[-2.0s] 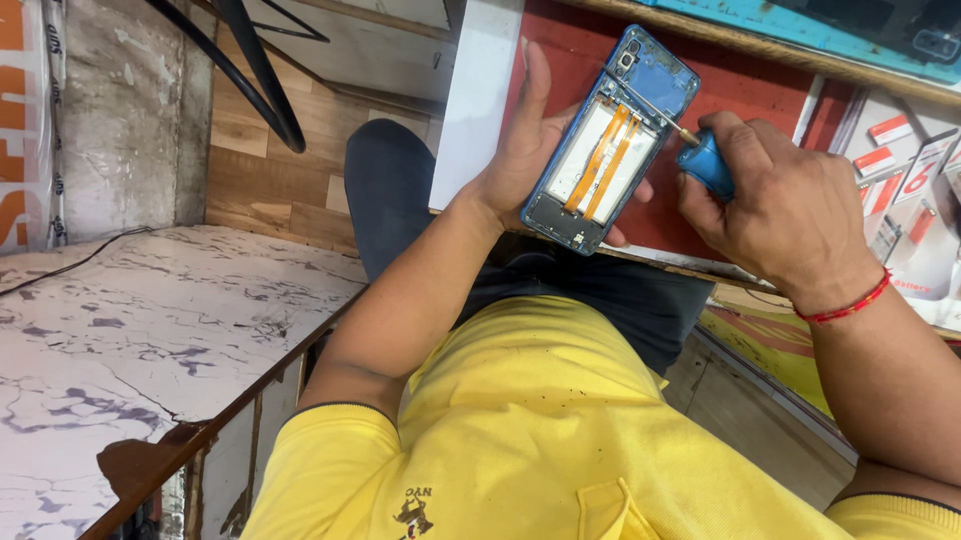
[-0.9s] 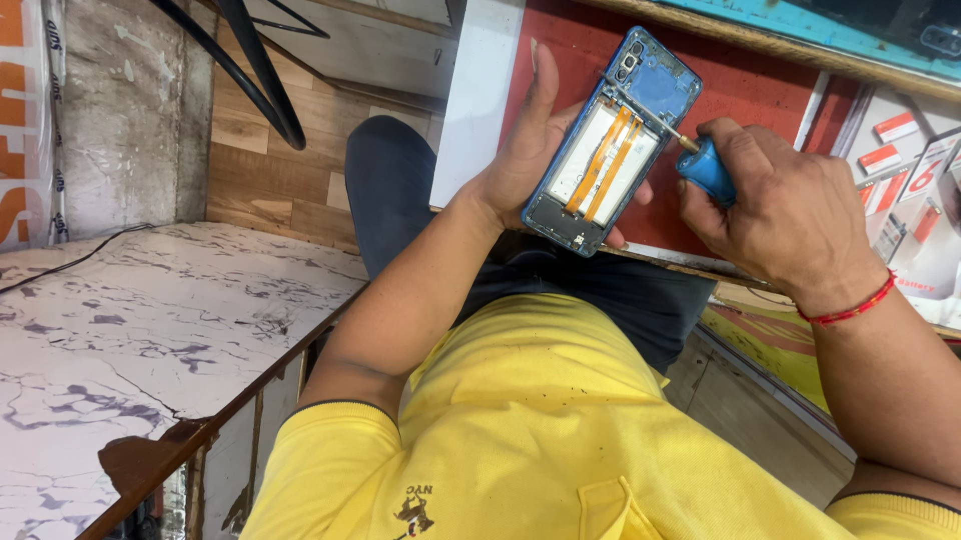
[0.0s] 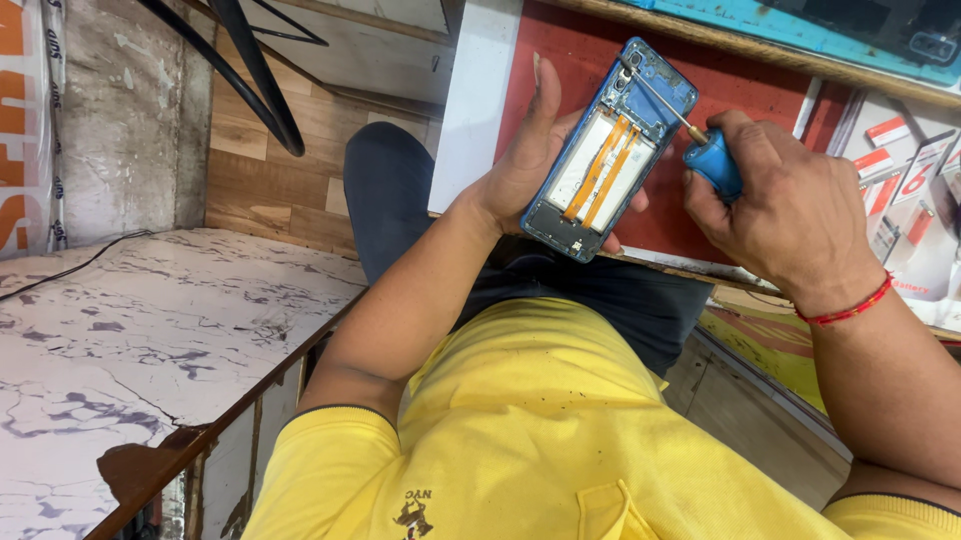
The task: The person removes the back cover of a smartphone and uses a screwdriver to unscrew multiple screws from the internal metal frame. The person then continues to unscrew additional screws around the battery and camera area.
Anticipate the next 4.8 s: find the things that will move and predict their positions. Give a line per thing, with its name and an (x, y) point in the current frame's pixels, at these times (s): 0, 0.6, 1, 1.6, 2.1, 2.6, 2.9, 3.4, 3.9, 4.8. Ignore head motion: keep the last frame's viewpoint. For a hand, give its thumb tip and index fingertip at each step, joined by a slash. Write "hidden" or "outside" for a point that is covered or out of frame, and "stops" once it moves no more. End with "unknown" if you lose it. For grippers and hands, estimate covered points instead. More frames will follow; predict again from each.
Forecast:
blue smartphone with exposed battery: (608, 150) (609, 151) (605, 153) (609, 162) (623, 174) (639, 158) (579, 136) (522, 72) (519, 91) (520, 95)
blue electric screwdriver: (715, 164) (722, 165) (736, 157) (749, 159) (801, 137) (747, 204) (665, 226) (712, 247) (681, 245) (681, 245)
left hand: (528, 64)/(664, 110) (532, 70)/(661, 114) (528, 71)/(664, 118) (552, 87)/(667, 132) (566, 91)/(674, 158) (463, 36)/(651, 88) (509, 187)/(572, 41) (447, 38)/outside (435, 55)/(556, 40) (431, 56)/(563, 46)
right hand: (694, 174)/(718, 120) (702, 178)/(727, 121) (716, 168)/(743, 113) (730, 171)/(750, 119) (795, 151)/(800, 93) (753, 183)/(713, 160) (689, 190)/(646, 164) (690, 254)/(712, 213) (657, 248)/(675, 214) (655, 249)/(672, 213)

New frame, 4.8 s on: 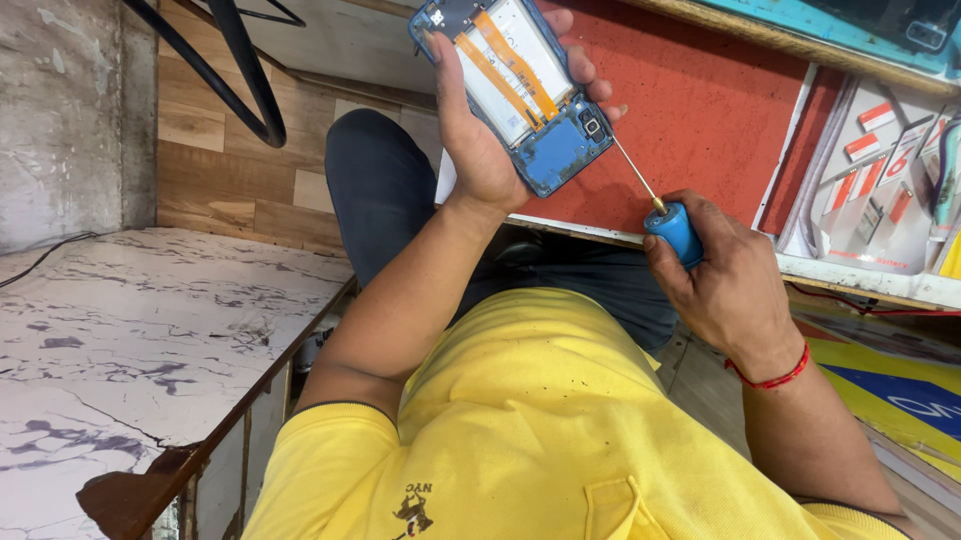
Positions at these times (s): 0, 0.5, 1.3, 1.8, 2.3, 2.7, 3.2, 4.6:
blue smartphone with exposed battery: (512, 83) (513, 85) (514, 85) (522, 84) (561, 98) (585, 125) (582, 133) (594, 141)
blue electric screwdriver: (674, 234) (674, 233) (673, 230) (660, 227) (731, 192) (757, 125) (751, 152) (745, 182)
left hand: (418, 42)/(556, 30) (416, 42)/(564, 33) (420, 45)/(567, 38) (420, 45)/(568, 37) (526, 38)/(627, 54) (553, 45)/(644, 76) (570, 67)/(633, 91) (585, 78)/(642, 111)
right hand: (649, 239)/(665, 202) (649, 240)/(664, 205) (648, 237)/(662, 202) (637, 236)/(651, 196) (710, 199)/(727, 152) (738, 145)/(760, 84) (734, 169)/(753, 110) (731, 197)/(745, 144)

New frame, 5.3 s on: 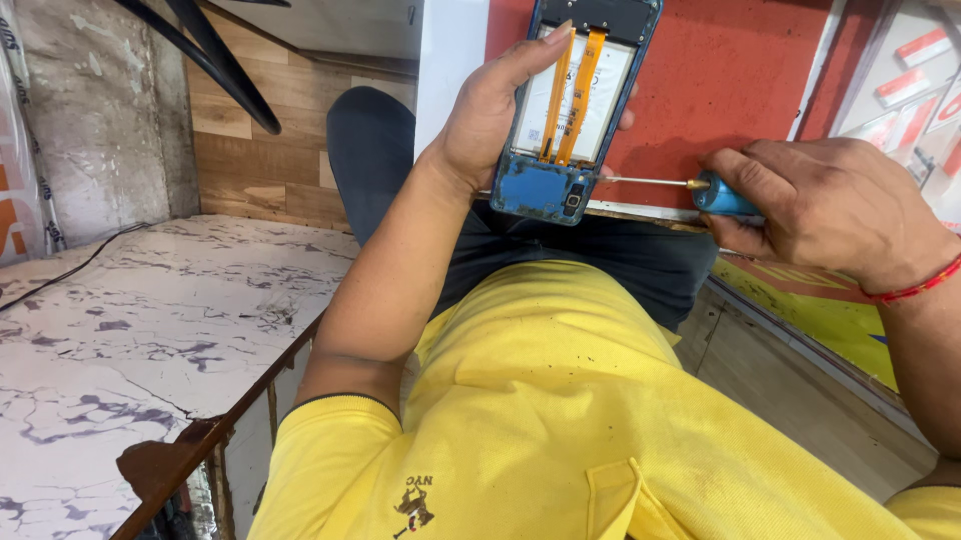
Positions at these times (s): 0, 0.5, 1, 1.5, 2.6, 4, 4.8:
blue electric screwdriver: (725, 197) (733, 180) (723, 203) (723, 204) (715, 209) stops
right hand: (713, 216)/(722, 159) (717, 200)/(728, 143) (713, 225)/(722, 167) (713, 227)/(721, 168) (705, 230)/(712, 167) (699, 231)/(704, 172) (699, 238)/(698, 178)

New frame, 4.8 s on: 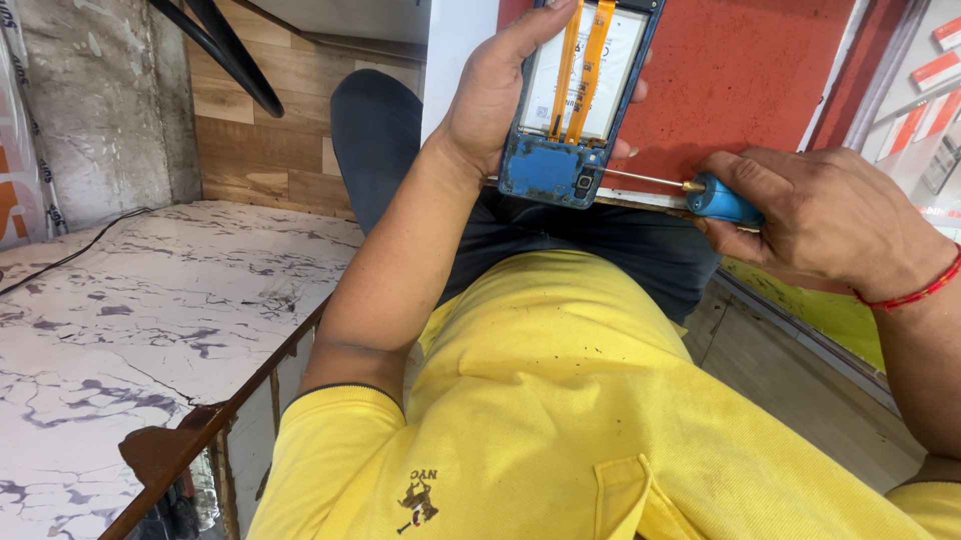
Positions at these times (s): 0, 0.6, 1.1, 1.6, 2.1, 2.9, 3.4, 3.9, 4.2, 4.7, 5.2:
blue smartphone with exposed battery: (583, 81) (581, 81) (574, 78) (573, 78) (570, 68) (584, 90) (585, 96) (587, 98) (586, 101) (587, 100) (583, 94)
blue electric screwdriver: (722, 201) (722, 204) (712, 209) (716, 191) (710, 209) (706, 85) (712, 86) (706, 79) (713, 80) (721, 72) (690, 106)
left hand: (552, 0)/(633, 25) (550, 3)/(629, 16) (546, 1)/(626, 22) (541, 2)/(623, 24) outside outside/(641, 12) outside/(643, 27) outside/(651, 40) outside/(649, 42) outside/(649, 48) outside/(646, 35)
right hand: (707, 228)/(708, 167) (709, 228)/(711, 171) (704, 232)/(704, 176) (699, 215)/(700, 152) (702, 228)/(701, 175) (680, 106)/(704, 36) (690, 108)/(714, 36) (682, 99)/(707, 18) (690, 100)/(717, 24) (694, 90)/(717, 16) (673, 129)/(686, 57)

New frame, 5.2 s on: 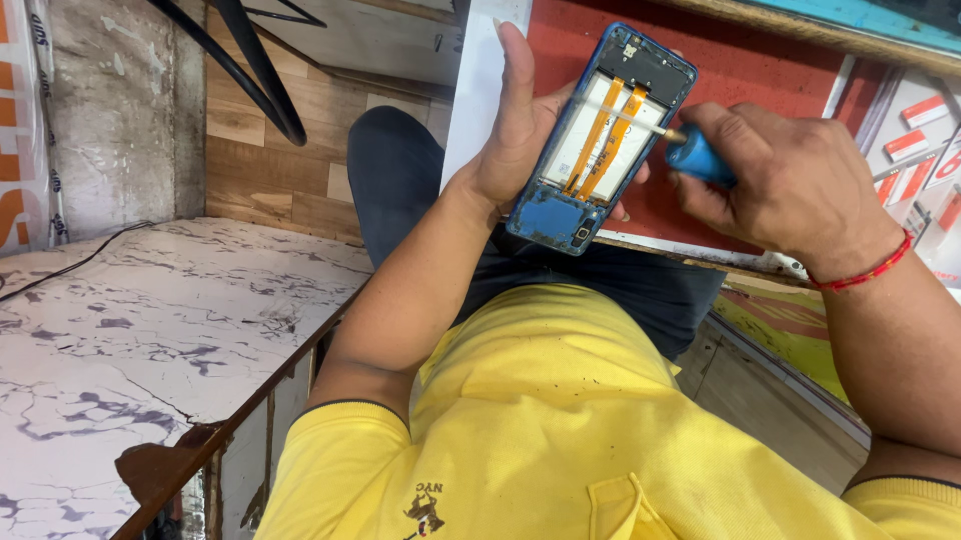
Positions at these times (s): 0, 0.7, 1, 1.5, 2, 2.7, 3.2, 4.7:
blue smartphone with exposed battery: (601, 139) (599, 145) (598, 146) (599, 144) (598, 147) (603, 142) (600, 138) (560, 154)
blue electric screwdriver: (698, 156) (693, 162) (691, 166) (686, 172) (679, 183) (675, 190) (654, 221) (890, 238)
left hand: (496, 42)/(660, 90) (492, 34)/(667, 70) (500, 45)/(667, 78) (499, 43)/(669, 74) (497, 40)/(660, 56) (564, 52)/(651, 85) (556, 45)/(641, 82) (459, 113)/(521, 64)
right hand: (682, 176)/(696, 113) (678, 181)/(686, 120) (678, 183)/(686, 123) (675, 191)/(683, 129) (671, 201)/(675, 141) (667, 210)/(671, 146) (646, 244)/(648, 189) (841, 257)/(877, 217)

